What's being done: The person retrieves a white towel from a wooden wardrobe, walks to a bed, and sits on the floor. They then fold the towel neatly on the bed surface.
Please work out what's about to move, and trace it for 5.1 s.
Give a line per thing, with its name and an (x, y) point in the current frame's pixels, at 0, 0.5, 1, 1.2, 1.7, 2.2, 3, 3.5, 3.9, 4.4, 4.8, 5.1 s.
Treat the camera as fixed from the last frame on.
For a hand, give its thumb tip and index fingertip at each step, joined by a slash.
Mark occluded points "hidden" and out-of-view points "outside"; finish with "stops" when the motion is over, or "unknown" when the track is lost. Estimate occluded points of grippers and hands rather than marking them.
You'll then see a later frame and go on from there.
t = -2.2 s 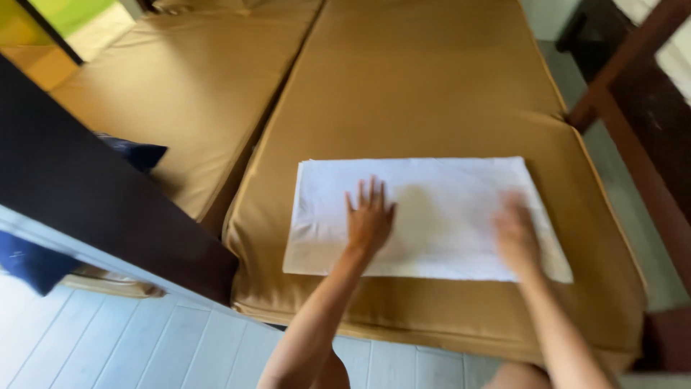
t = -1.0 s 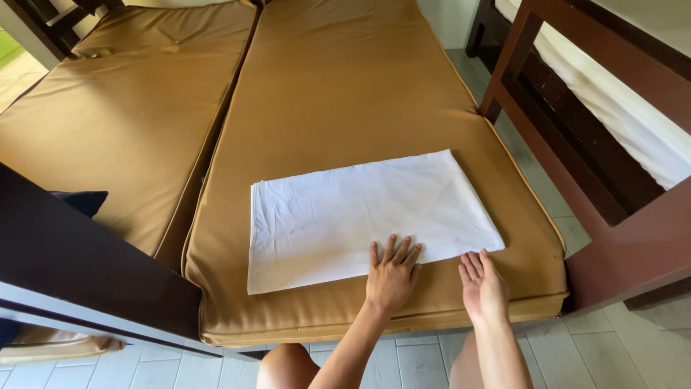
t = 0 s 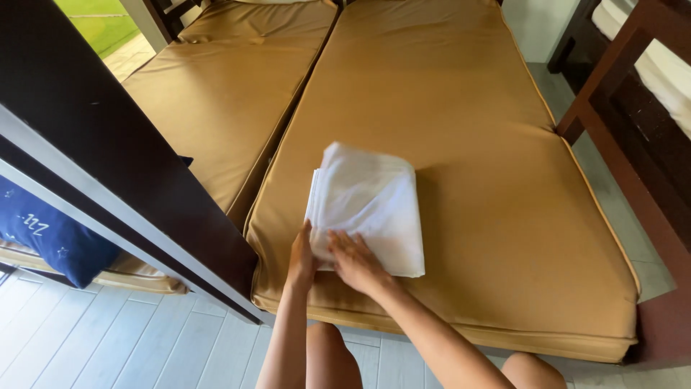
white towel: (367, 212) (362, 219) (357, 222) (382, 242) (395, 251) (393, 254) (387, 246) (389, 269) stops
left hand: (310, 223)/(315, 224) (318, 223)/(309, 206) (313, 252)/(297, 250) (335, 273)/(312, 262) (329, 253)/(323, 236) (330, 251)/(317, 243) (411, 330)/(422, 300) (401, 317)/(402, 286) (371, 242)/(350, 220) (368, 251)/(367, 242) (361, 245)/(358, 235) (353, 239)/(341, 219)
right hand: (338, 263)/(331, 239) (387, 272)/(386, 247) (413, 275)/(402, 247) (442, 306)/(431, 277) (440, 265)/(444, 243) (433, 276)/(439, 253) (460, 239)/(475, 221) (459, 250)/(472, 226) (425, 251)/(427, 231) (421, 245)/(430, 218) (416, 244)/(418, 218) (429, 251)/(424, 232)

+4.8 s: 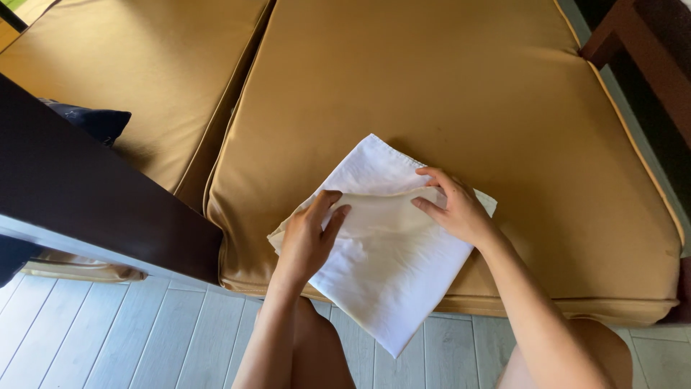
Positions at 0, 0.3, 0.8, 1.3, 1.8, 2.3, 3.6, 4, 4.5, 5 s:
left hand: (346, 213)/(341, 200) (335, 206)/(317, 180) (305, 206)/(307, 198) (302, 236)/(298, 211) (302, 242)/(295, 246) (308, 225)/(294, 224) (322, 228)/(308, 212) (321, 241)/(310, 238) (306, 226)/(309, 222) (337, 240)/(327, 221)
right hand: (415, 205)/(417, 172) (431, 214)/(424, 189) (456, 219)/(446, 201) (461, 208)/(453, 205) (468, 220)/(465, 216) (452, 206)/(451, 195) (443, 203)/(442, 190) (429, 218)/(426, 205) (461, 189)/(450, 195) (467, 226)/(461, 205)

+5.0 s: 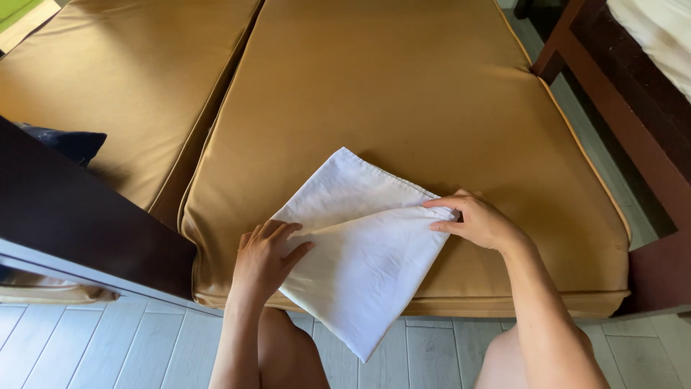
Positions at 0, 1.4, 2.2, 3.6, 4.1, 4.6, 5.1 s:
left hand: (309, 247)/(300, 229) (290, 234)/(274, 248) (287, 235)/(276, 237) (331, 256)/(322, 230) (317, 191)/(308, 186) (313, 190)/(306, 185) (303, 180)/(298, 173)
right hand: (434, 229)/(428, 209) (399, 221)/(417, 229) (409, 215)/(417, 213) (395, 211)/(397, 192) (395, 201)/(401, 177) (380, 194)/(385, 167) (385, 195)/(379, 165)

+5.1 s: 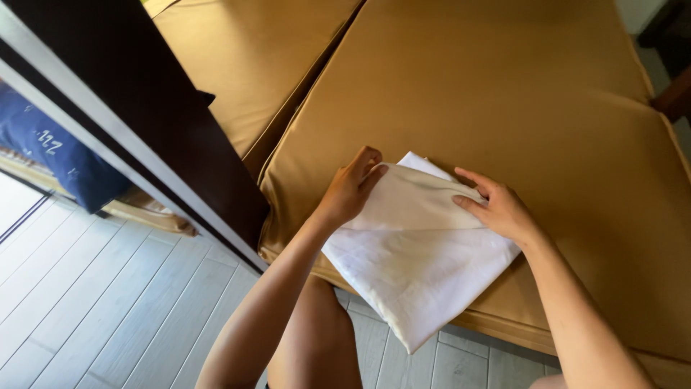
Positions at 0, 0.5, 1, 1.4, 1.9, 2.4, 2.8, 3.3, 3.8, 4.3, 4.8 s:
white towel: (417, 244) (416, 246) (417, 247) (418, 245) (415, 247) (415, 249) (415, 249) (415, 249) (415, 249) (429, 249) (448, 256)
left hand: (387, 170)/(382, 163) (368, 197)/(370, 184) (365, 223)/(368, 210) (363, 200)/(355, 213) (355, 209)/(349, 204) (346, 209)/(340, 208) (407, 236)/(399, 208) (341, 225)/(323, 201) (384, 310)/(368, 304) (376, 283)/(365, 269) (413, 220)/(405, 210)
right hand: (459, 203)/(458, 174) (468, 214)/(455, 200) (481, 226)/(476, 199) (492, 208)/(486, 207) (475, 203)/(474, 200) (479, 204)/(478, 202) (434, 235)/(431, 209) (482, 222)/(494, 197) (497, 229)/(512, 221) (510, 251)/(525, 248) (497, 213)/(504, 197)

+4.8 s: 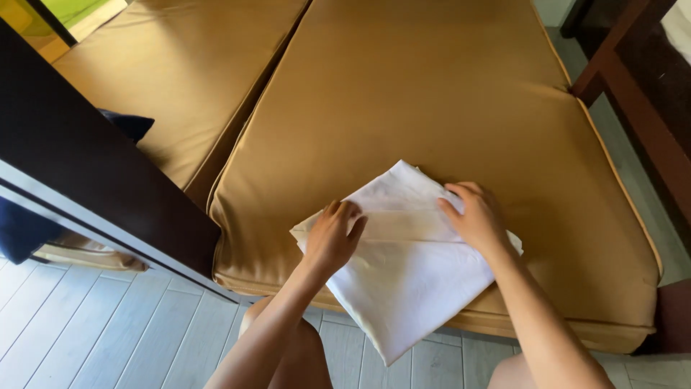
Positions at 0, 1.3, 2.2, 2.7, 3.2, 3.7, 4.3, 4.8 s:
left hand: (364, 222)/(356, 213) (382, 205)/(380, 196) (381, 197)/(385, 178) (384, 202)/(387, 186) (388, 191)/(385, 188) (375, 193)/(368, 185) (362, 222)/(346, 197) (388, 225)/(375, 195)
right hand: (444, 205)/(449, 188) (430, 206)/(421, 199) (442, 195)/(430, 188) (439, 204)/(434, 186) (443, 194)/(439, 188) (435, 196)/(433, 184) (423, 217)/(429, 190) (428, 219)/(437, 193)

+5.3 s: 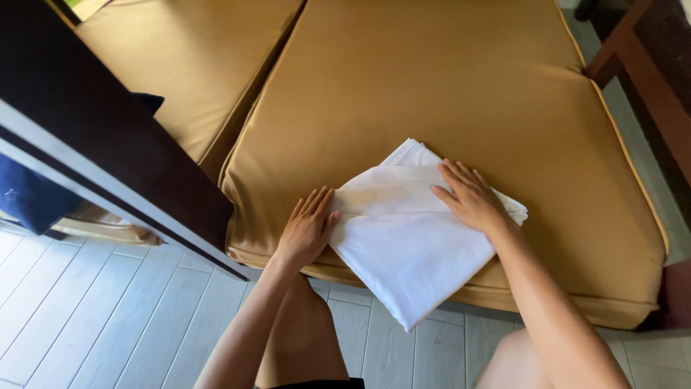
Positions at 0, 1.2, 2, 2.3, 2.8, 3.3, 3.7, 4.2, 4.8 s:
white towel: (416, 229) (434, 209) (429, 213) (431, 212) (427, 219) stops
left hand: (339, 214)/(331, 192) (339, 238)/(319, 216) (331, 238)/(334, 224) (330, 237)/(335, 227) (320, 242)/(328, 229) (444, 336)/(459, 267) (442, 315)/(461, 279) (433, 323)/(447, 288) (379, 254)/(361, 214)
right hand: (436, 190)/(441, 167) (363, 249)/(357, 237) (453, 307)/(445, 288) (465, 312)/(460, 297) (445, 324)/(444, 311) (434, 221)/(426, 197) (429, 220)/(423, 195) (408, 227)/(405, 195) (480, 193)/(493, 172)

